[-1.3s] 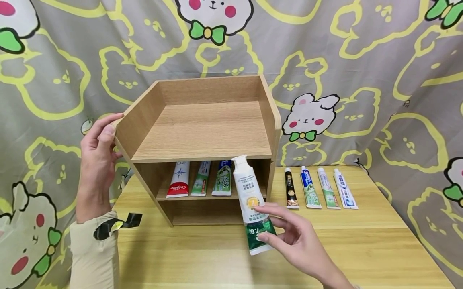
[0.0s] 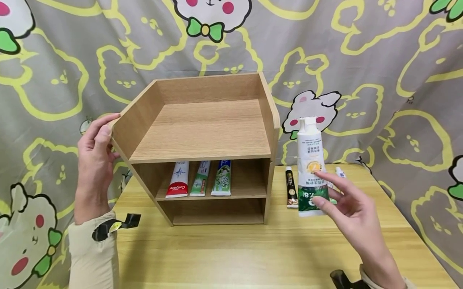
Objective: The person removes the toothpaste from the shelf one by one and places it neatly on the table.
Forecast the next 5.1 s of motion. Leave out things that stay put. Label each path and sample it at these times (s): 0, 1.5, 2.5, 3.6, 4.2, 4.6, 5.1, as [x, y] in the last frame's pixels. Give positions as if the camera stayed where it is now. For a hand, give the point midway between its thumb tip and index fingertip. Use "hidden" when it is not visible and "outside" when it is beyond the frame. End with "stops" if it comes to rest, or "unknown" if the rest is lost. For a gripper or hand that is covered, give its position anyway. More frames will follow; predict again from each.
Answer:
large white and dark green toothpaste tube: [313, 167] [369, 152] [379, 161] [372, 181] [367, 188] stops
right hand: [320, 189] [378, 168] [387, 172] [380, 187] [374, 193] stops

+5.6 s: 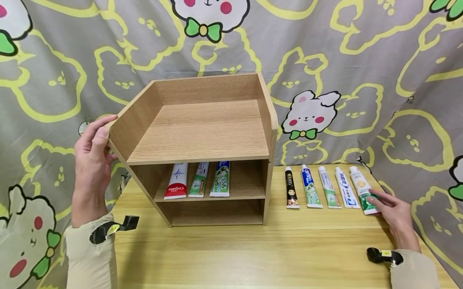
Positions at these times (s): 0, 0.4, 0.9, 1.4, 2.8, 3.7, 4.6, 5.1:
right hand: [370, 194] [373, 195] [375, 196] [379, 190] [366, 174] [323, 188] [254, 211] [227, 199]

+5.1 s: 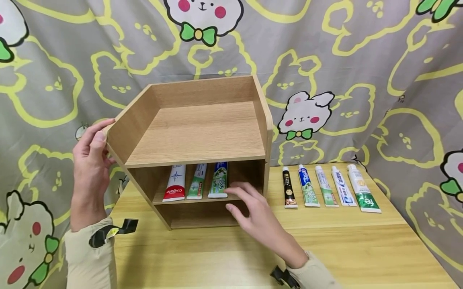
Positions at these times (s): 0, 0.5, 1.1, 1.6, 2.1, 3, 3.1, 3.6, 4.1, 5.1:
blue and green Crest toothpaste tube: [219, 177] [219, 176] [219, 177] [223, 183] [227, 194] [239, 210] [242, 210] [258, 220] [281, 225] [299, 232]
right hand: [225, 200] [212, 187] [212, 188] [218, 189] [226, 201] [239, 220] [243, 220] [264, 234] [287, 239] [301, 242]

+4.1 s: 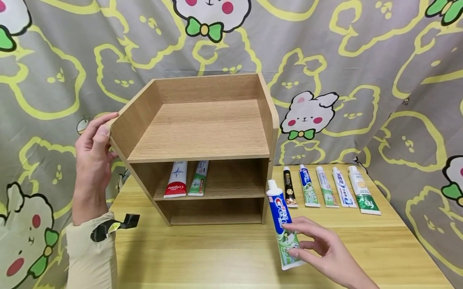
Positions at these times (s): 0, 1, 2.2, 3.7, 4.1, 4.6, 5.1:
blue and green Crest toothpaste tube: [284, 225] [296, 231] [298, 235] [304, 236] stops
right hand: [289, 238] [302, 242] [297, 243] [302, 231] [293, 228] [277, 228] [251, 222]

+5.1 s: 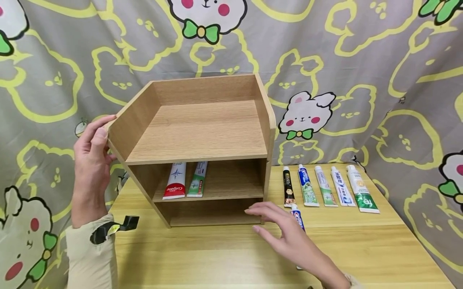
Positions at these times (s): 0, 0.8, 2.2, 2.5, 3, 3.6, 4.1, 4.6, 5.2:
white and light green toothpaste tube: [198, 177] [198, 177] [197, 177] [199, 176] [206, 179] [207, 181] [208, 186] [213, 191] [220, 198]
right hand: [250, 222] [214, 197] [189, 181] [192, 181] [200, 180] [202, 186] [203, 194] [209, 202] [218, 213]

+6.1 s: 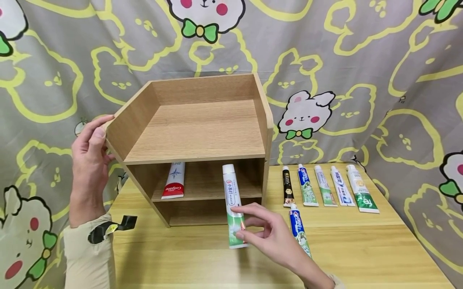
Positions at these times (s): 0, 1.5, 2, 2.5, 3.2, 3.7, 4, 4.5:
white and light green toothpaste tube: [234, 206] [286, 204] [303, 203] [316, 215] [323, 225] [321, 234] stops
right hand: [234, 224] [290, 223] [308, 220] [319, 228] [328, 237] [325, 244] stops

